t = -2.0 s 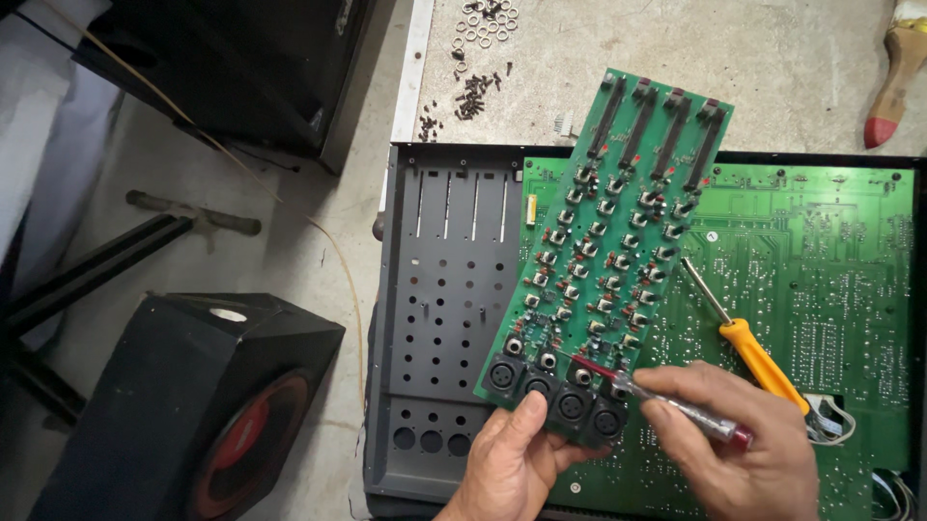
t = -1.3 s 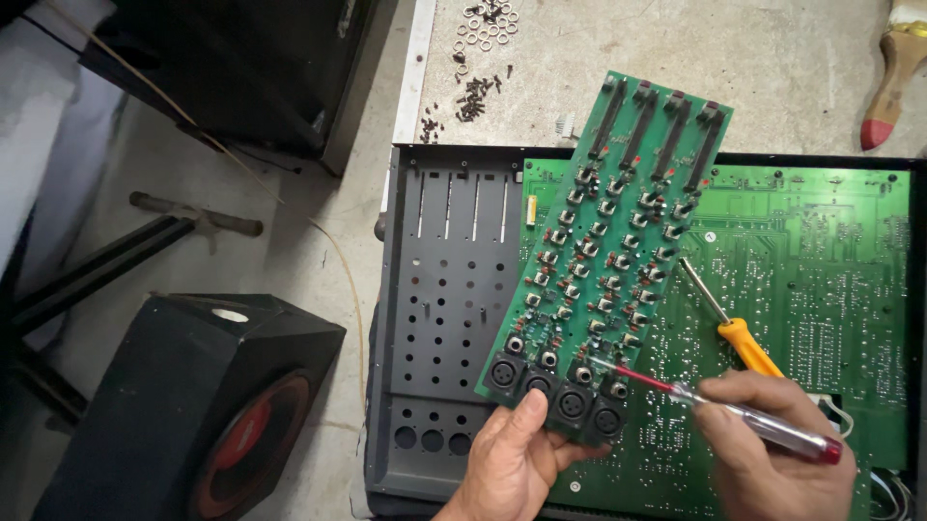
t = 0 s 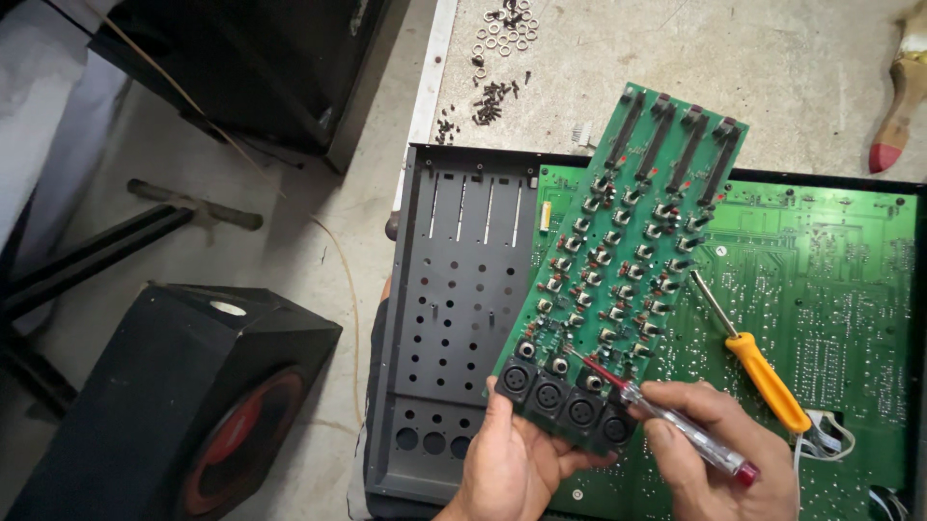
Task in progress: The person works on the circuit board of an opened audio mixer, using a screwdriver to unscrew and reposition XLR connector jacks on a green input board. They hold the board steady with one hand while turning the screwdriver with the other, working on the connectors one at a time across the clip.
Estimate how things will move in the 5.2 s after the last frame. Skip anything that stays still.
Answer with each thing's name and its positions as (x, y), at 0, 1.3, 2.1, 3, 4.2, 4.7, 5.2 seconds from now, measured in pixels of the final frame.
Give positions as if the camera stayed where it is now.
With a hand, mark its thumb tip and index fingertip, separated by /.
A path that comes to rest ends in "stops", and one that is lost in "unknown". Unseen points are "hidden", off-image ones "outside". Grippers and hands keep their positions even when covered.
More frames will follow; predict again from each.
clear tester screwdriver with red cap: (663, 414) (646, 411) (646, 395) (655, 407) (648, 401) stops
right hand: (657, 428)/(656, 394) (640, 422)/(639, 388) (643, 401)/(640, 375) (648, 418)/(651, 386) stops

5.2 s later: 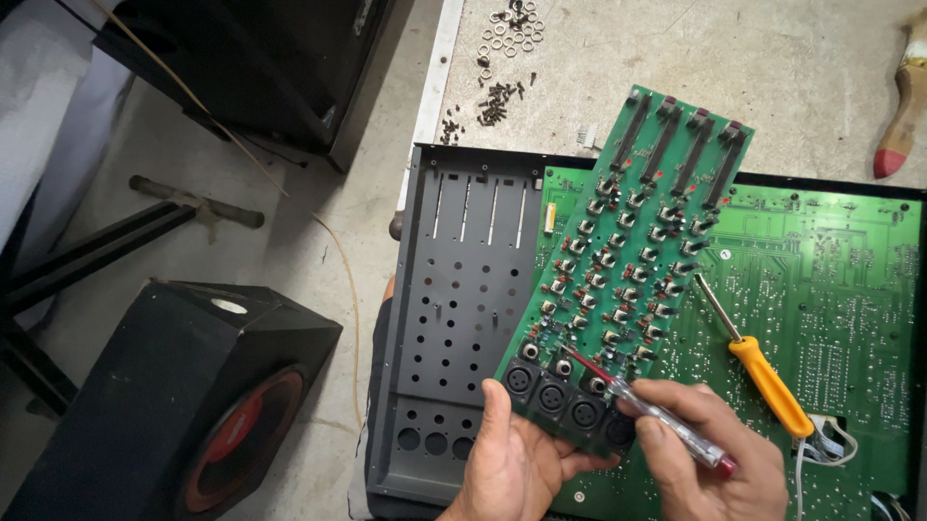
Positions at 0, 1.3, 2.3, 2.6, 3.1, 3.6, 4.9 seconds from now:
clear tester screwdriver with red cap: (645, 405) (671, 412) (625, 403) (627, 401) (633, 404) (630, 402) (623, 340)
left hand: (482, 379)/(572, 360) (478, 379)/(570, 362) (483, 381)/(573, 364) (484, 380)/(573, 361) (483, 382)/(573, 364) (483, 381)/(577, 364) (506, 375)/(597, 354)
right hand: (648, 422)/(647, 387) (676, 424)/(674, 394) (625, 419)/(635, 378) (628, 416)/(638, 378) (634, 421)/(643, 380) (630, 418)/(640, 378) (612, 351)/(617, 324)

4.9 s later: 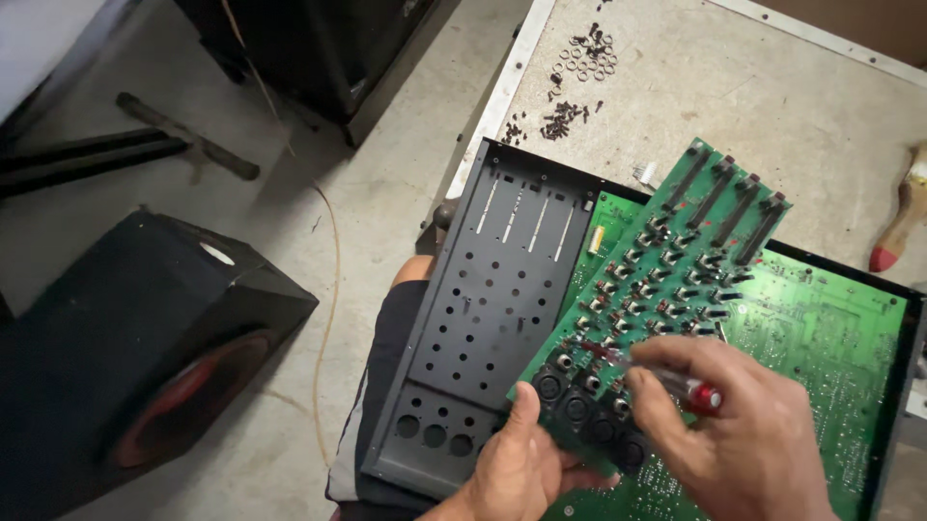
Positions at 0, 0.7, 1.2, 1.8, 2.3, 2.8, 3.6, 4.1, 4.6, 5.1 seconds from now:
clear tester screwdriver with red cap: (647, 370) (627, 357) (670, 409) (647, 408) (642, 410) (639, 403) (644, 403) (645, 378) (652, 397) (648, 370)
left hand: (517, 381)/(599, 378) (520, 382)/(600, 380) (512, 385)/(591, 382) (505, 386)/(585, 381) (506, 387)/(589, 385) (502, 383)/(585, 383) stops
right hand: (636, 379)/(644, 354) (614, 353)/(631, 339) (665, 414)/(673, 389) (642, 416)/(650, 393) (635, 421)/(643, 393) (637, 411)/(644, 388) (644, 412)/(645, 386) (645, 383)/(644, 364) (650, 402)/(652, 382) (653, 378)/(649, 361)

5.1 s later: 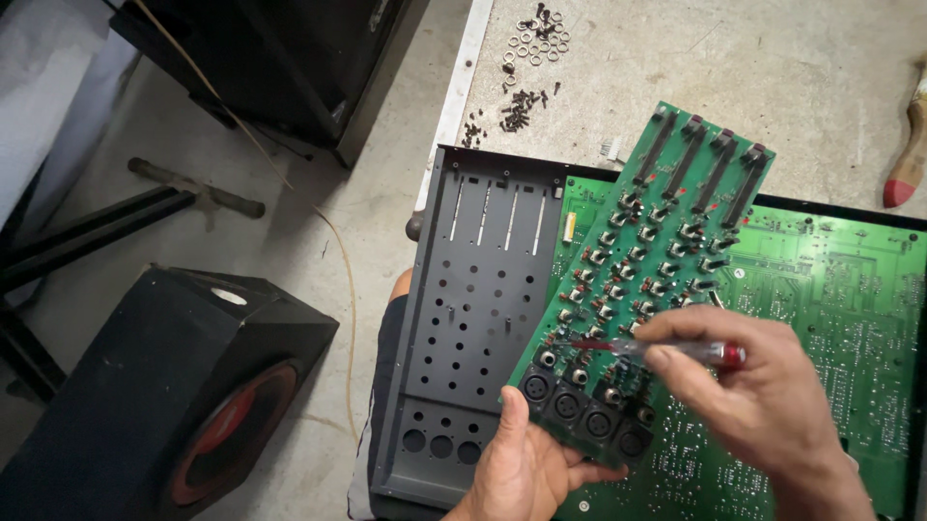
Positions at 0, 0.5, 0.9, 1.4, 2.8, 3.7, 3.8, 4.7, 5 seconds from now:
clear tester screwdriver with red cap: (652, 349) (629, 384) (622, 388) (657, 395) (648, 403) (643, 400) (646, 399) (654, 395) (658, 400)
right hand: (658, 357)/(652, 340) (613, 391)/(618, 366) (607, 394)/(621, 370) (651, 400)/(656, 371) (638, 406)/(637, 384) (632, 404)/(631, 382) (634, 401)/(633, 378) (641, 398)/(642, 375) (644, 404)/(643, 380)

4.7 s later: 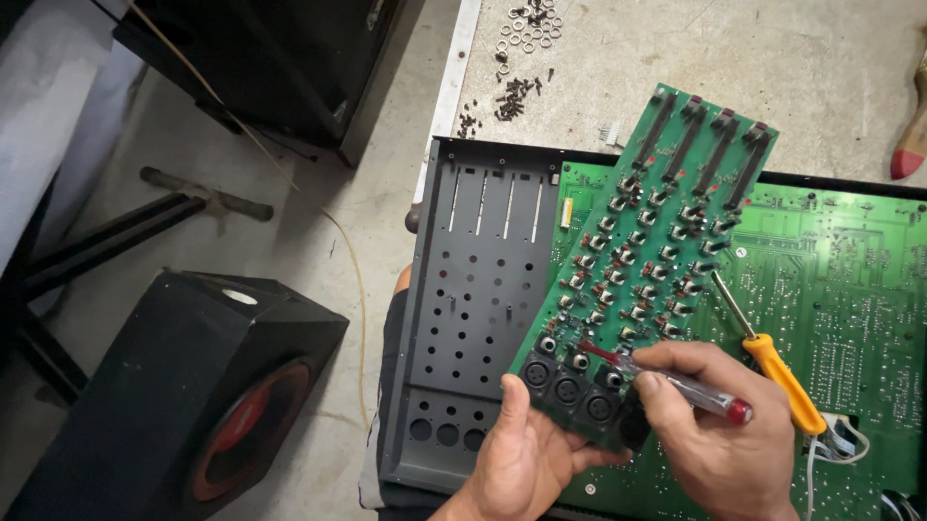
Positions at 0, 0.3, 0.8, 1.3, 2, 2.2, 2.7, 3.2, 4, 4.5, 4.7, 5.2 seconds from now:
clear tester screwdriver with red cap: (659, 378) (662, 382) (659, 383) (666, 380) (668, 370) (665, 370) (666, 378) (634, 408) (608, 426) (601, 424) (598, 426) (593, 426)
right hand: (646, 381)/(646, 358) (649, 386)/(648, 362) (646, 391)/(642, 364) (651, 387)/(648, 362) (654, 374)/(650, 355) (653, 374)/(647, 353) (653, 381)/(650, 357) (612, 412)/(611, 384) (588, 432)/(592, 396) (582, 431)/(586, 397) (577, 433)/(583, 396) (573, 431)/(579, 396)

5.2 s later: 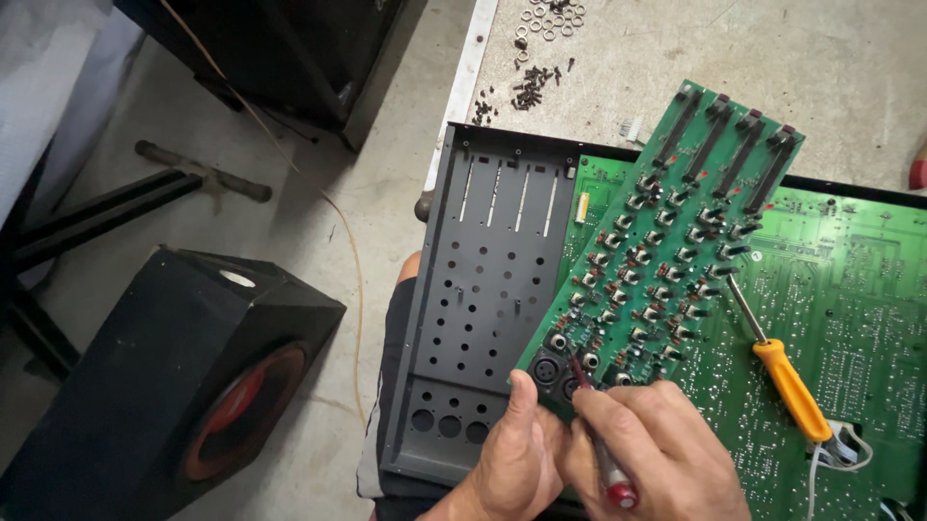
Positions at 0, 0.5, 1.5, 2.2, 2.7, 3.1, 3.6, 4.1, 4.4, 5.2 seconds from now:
clear tester screwdriver with red cap: (598, 426) (762, 415) (693, 413) (681, 408) (678, 411) (708, 419) (711, 418) (682, 406) stops
left hand: (513, 371)/(600, 352) (508, 369)/(596, 354) (493, 371)/(589, 360) (488, 373)/(585, 363) (489, 371)/(585, 364) (493, 373)/(578, 358) (498, 369)/(584, 355) (499, 371)/(589, 357) stops
right hand: (577, 429)/(586, 394) (747, 421)/(753, 386) (660, 404)/(660, 386) (645, 403)/(645, 379) (640, 405)/(644, 383) (675, 414)/(689, 392) (701, 423)/(715, 399) (682, 423)/(688, 390) (677, 423)/(684, 395) (681, 413)/(686, 392)

